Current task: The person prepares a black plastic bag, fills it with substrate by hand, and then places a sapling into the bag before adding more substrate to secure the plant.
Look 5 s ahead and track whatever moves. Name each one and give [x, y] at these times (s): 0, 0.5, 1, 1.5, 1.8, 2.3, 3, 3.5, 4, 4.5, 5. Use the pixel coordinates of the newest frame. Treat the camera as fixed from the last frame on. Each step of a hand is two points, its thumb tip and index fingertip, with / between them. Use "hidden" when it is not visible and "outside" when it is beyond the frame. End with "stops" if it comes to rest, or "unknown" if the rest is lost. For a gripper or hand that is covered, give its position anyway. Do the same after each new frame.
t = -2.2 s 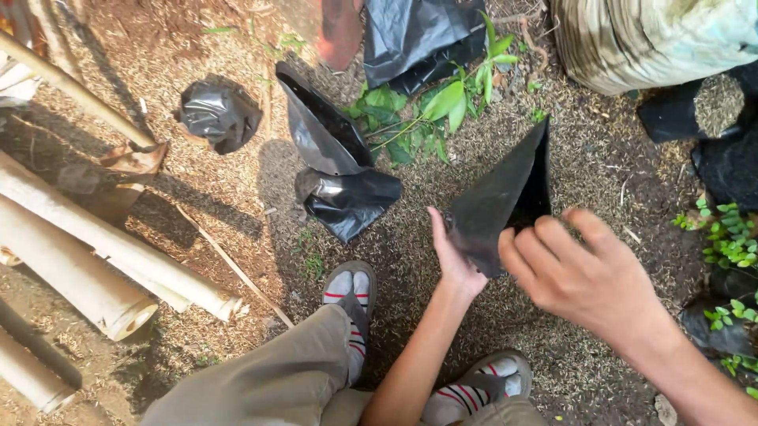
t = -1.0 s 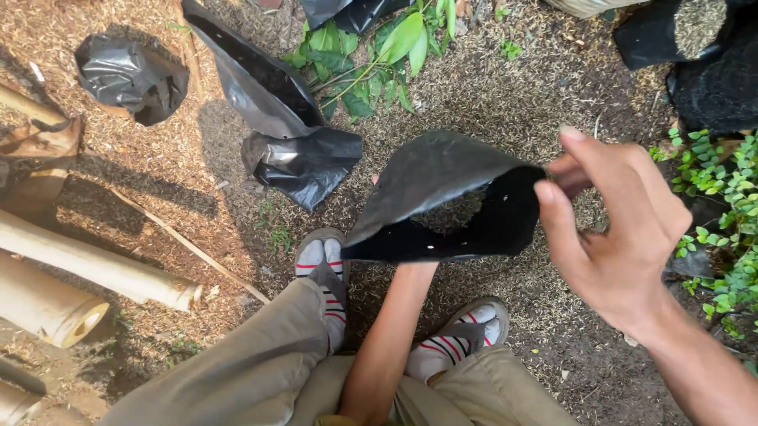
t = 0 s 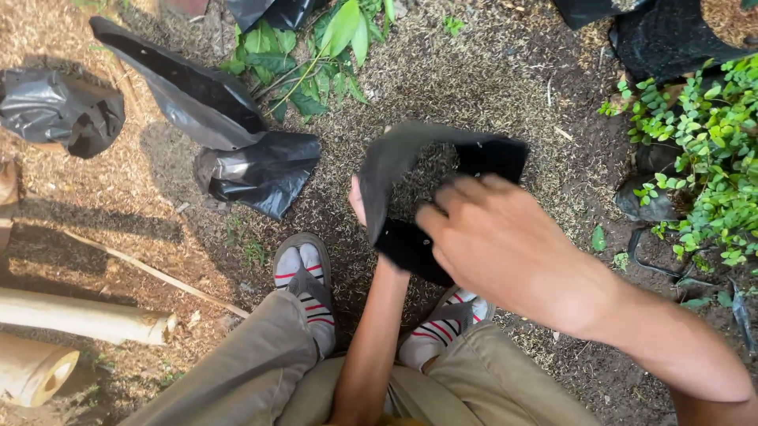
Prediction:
black plastic planting bag: [429, 195] [367, 176] [350, 174] [383, 174] [416, 181] [459, 174] [488, 179] [388, 166] [379, 162] [418, 173] [460, 168]
left hand: [352, 174]/[379, 146] [336, 171]/[358, 145] [324, 179]/[344, 150] [347, 172]/[372, 148] [361, 171]/[384, 150] [379, 174]/[407, 151] [407, 178]/[443, 153] [365, 173]/[394, 151] [360, 178]/[386, 158] [369, 174]/[402, 151] [380, 175]/[395, 146]
right hand: [439, 244]/[433, 221] [471, 146]/[487, 98] [436, 188]/[449, 151] [454, 185]/[462, 153] [487, 147]/[485, 128] [547, 164]/[542, 138] [482, 204]/[460, 184] [550, 121]/[559, 96] [464, 213]/[488, 156] [486, 179]/[491, 159] [567, 170]/[571, 127]

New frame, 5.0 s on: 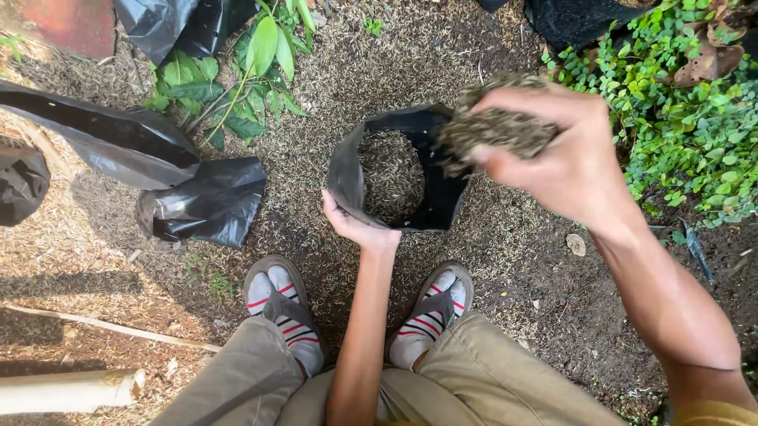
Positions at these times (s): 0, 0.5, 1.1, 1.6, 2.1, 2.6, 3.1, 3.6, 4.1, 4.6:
black plastic planting bag: [399, 169] [424, 173] [403, 192] [312, 186] [310, 184] [348, 189] [400, 170] [417, 169] [395, 185] [297, 213]
left hand: [322, 190]/[334, 159] [349, 191]/[376, 163] [337, 195]/[364, 173] [282, 201]/[316, 166] [286, 190]/[312, 157] [301, 203]/[342, 169] [324, 188]/[341, 150] [343, 188]/[371, 160] [323, 194]/[350, 162] [255, 234]/[293, 184]
right hand: [481, 158]/[475, 118] [401, 217]/[401, 177] [477, 142]/[456, 130] [384, 172]/[369, 135] [393, 182]/[401, 125] [420, 155]/[408, 138] [480, 149]/[470, 116] [407, 222]/[382, 175] [449, 145]/[423, 127] [394, 129]/[391, 89]

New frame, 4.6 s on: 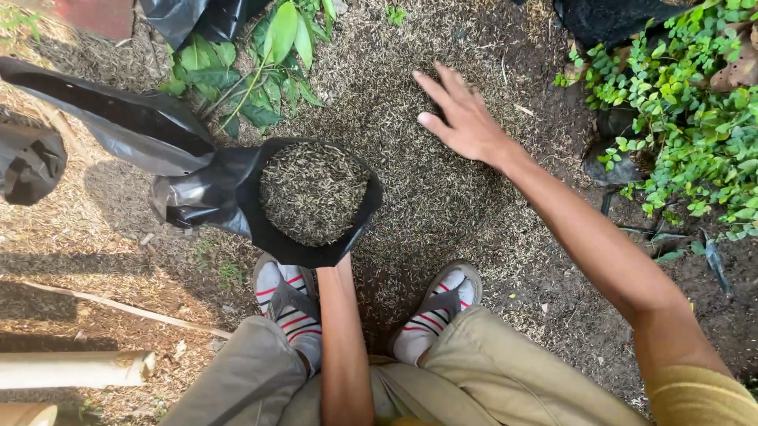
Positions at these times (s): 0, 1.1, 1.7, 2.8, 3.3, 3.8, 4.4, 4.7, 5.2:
black plastic planting bag: [311, 200] [424, 165] [440, 163] [394, 170] [318, 181] [323, 190] [354, 177] [376, 174] [367, 172]
left hand: [269, 218]/[308, 170] [342, 174]/[365, 138] [355, 175]/[383, 152] [318, 187]/[349, 151] [308, 198]/[327, 170] [303, 205]/[325, 178] [319, 191]/[346, 164] [320, 188]/[356, 159] [320, 191]/[356, 160]
right hand: [415, 119]/[414, 76] [483, 119]/[487, 93] [423, 236]/[409, 206] [408, 255]/[415, 224] [415, 176]/[427, 104] [402, 216]/[400, 165] [427, 207]/[430, 176] [427, 195]/[437, 156] [425, 204]/[430, 166]

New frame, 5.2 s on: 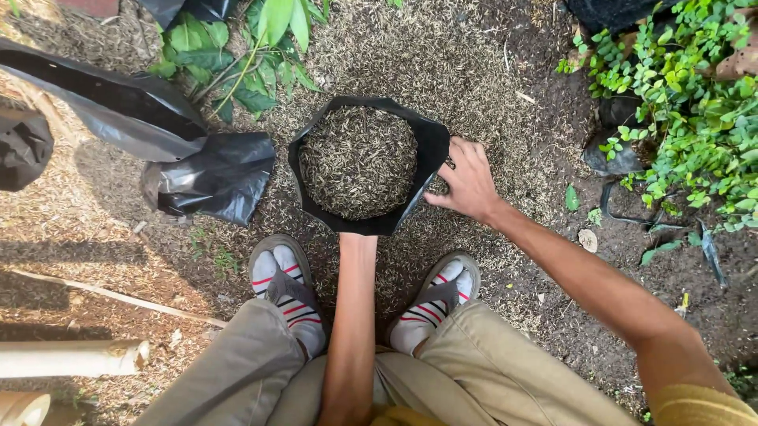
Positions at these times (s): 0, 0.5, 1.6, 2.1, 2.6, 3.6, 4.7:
black plastic planting bag: [365, 166] [385, 162] [429, 161] [420, 168] [348, 169] [396, 158] [429, 160]
left hand: [317, 184]/[353, 153] [311, 175]/[337, 144] [352, 175]/[377, 147] [346, 177]/[371, 152] [312, 174]/[347, 143] [326, 175]/[344, 141] [345, 172]/[372, 147]
right hand: [423, 198]/[428, 161] [454, 162]/[451, 143] [417, 219]/[393, 173] [414, 211]/[393, 175] [389, 176]/[384, 115] [426, 173]/[417, 139] [402, 240]/[388, 162]

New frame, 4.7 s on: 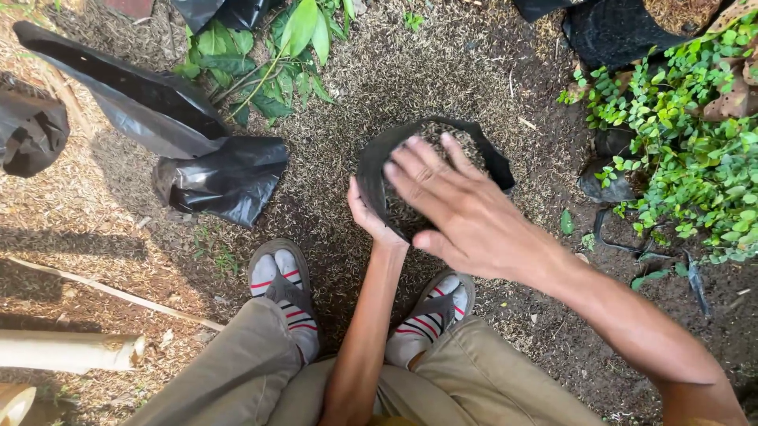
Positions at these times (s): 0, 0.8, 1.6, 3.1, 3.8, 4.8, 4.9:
black plastic planting bag: [429, 174] [297, 210] [275, 246] [477, 194] stops
sapling with long light-green leaves: [293, 38] [293, 38] [281, 33] [699, 165] [712, 223] [693, 238] [690, 227]
left hand: [347, 182]/[374, 158] [276, 216]/[297, 189] [242, 248]/[266, 218] [390, 189]/[423, 167] [388, 190]/[418, 166] [397, 187]/[426, 169] [398, 188]/[426, 170]
right hand: [410, 247]/[397, 172] [426, 114]/[416, 98] [255, 82]/[257, 96] [596, 178]/[601, 169] [571, 194]/[577, 190] [532, 208]/[521, 206] [526, 206]/[517, 203]

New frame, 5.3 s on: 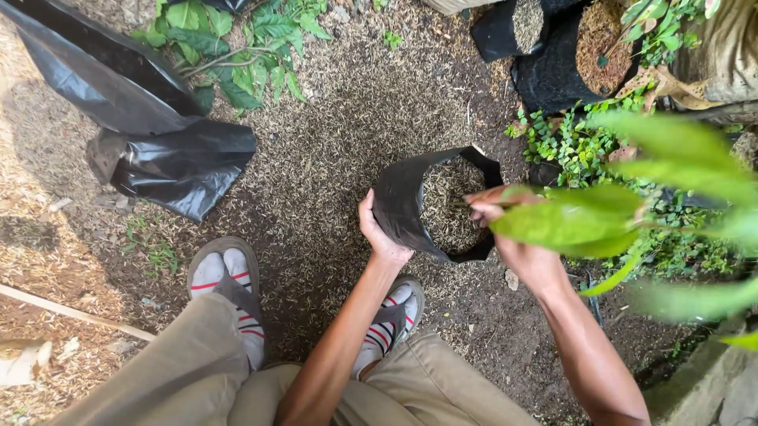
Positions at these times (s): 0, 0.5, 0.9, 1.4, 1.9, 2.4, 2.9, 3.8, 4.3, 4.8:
sapling with long light-green leaves: [598, 219] [621, 181] [612, 228] [628, 223] [616, 236] [607, 232] [602, 238] [557, 249] [562, 231] [541, 238]
left hand: [369, 192]/[399, 180] [361, 188]/[392, 174] [367, 187]/[399, 173] [369, 187]/[402, 176] [369, 189]/[403, 176] [365, 192]/[391, 176] [370, 192]/[401, 175] [379, 184]/[407, 171] [382, 183]/[413, 171] [370, 185]/[393, 172]
right hand: [486, 209]/[480, 202] [499, 195]/[498, 198] [481, 206]/[478, 205] [491, 200]/[497, 192] [488, 207]/[488, 208] [481, 209]/[479, 213] [472, 223]/[483, 199] [494, 226]/[482, 195] [478, 224]/[475, 197] [471, 237]/[465, 208]

